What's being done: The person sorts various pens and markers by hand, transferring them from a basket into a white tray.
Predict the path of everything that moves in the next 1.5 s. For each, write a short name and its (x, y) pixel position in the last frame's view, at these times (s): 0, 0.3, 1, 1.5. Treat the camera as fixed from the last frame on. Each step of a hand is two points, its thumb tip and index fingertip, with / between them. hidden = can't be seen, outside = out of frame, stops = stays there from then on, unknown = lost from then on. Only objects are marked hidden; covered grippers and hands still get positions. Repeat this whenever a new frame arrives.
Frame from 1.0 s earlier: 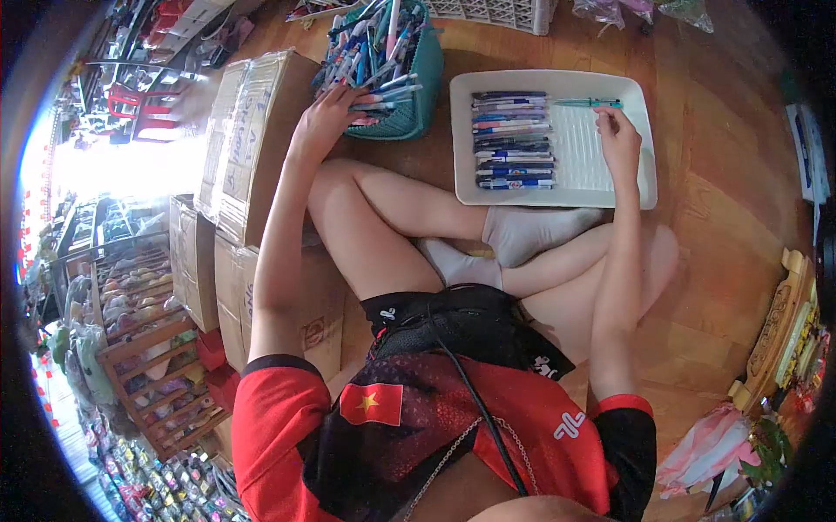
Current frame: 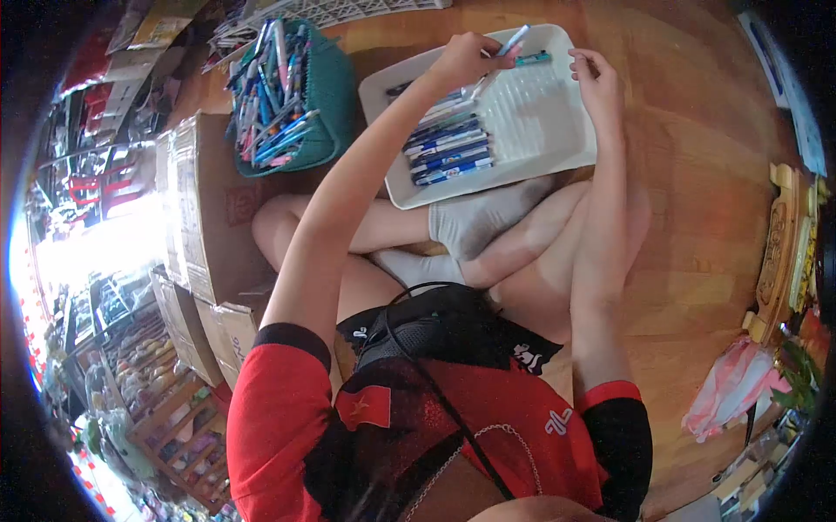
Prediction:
small bunch of light blue and pink pens: (503, 54) (526, 61) (529, 62) (523, 68)
left hand: (512, 66)/(501, 58) (532, 76)/(517, 65) (530, 74)/(513, 67) (514, 88)/(530, 68)

